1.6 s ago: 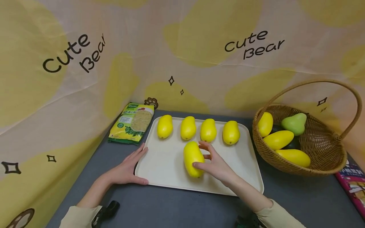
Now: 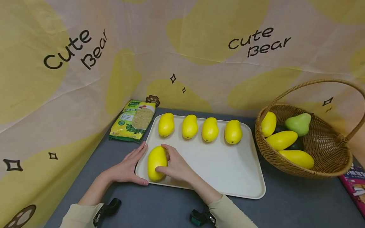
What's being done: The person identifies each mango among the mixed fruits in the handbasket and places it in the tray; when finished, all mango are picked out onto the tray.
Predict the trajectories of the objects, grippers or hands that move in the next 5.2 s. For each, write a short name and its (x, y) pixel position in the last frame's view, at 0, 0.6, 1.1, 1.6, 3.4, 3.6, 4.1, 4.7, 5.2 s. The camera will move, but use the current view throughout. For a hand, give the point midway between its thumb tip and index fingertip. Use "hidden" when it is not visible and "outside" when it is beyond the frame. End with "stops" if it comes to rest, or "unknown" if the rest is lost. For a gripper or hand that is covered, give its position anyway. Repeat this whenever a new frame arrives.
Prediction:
yellow mango: (297, 159) (297, 159) (297, 159) (297, 159) hidden (299, 159) (295, 148) (270, 124) (229, 141)
right hand: (156, 156) (154, 158) (157, 155) (172, 145) unknown

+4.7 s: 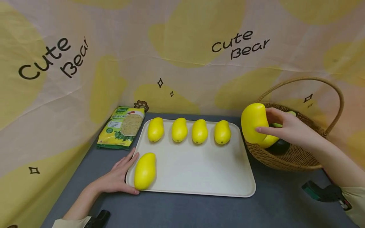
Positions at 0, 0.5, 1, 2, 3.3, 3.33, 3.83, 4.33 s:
yellow mango: (254, 123) (217, 142) (196, 160) (175, 169) stops
right hand: (255, 121) (220, 137) (198, 150) (174, 158) (175, 161) (175, 161) (180, 159) (200, 156)

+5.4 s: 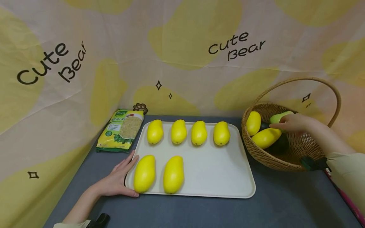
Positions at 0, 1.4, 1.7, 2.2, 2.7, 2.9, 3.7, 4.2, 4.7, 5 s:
yellow mango: (266, 137) (271, 119) (258, 122) (223, 150) (206, 169) (205, 172) (203, 176) stops
right hand: (274, 127) (279, 109) (269, 113) (228, 136) (209, 154) (206, 157) (202, 162) stops

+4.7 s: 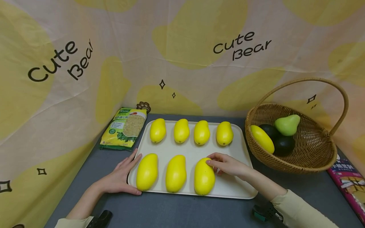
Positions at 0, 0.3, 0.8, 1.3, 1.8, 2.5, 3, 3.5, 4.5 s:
yellow mango: (262, 139) (262, 139) (262, 139) (262, 139) (264, 141) (270, 132) (277, 130) (244, 163) hidden
right hand: (204, 161) (205, 161) (222, 148) (259, 126) (253, 130) (263, 120) (275, 115) (238, 144) unknown

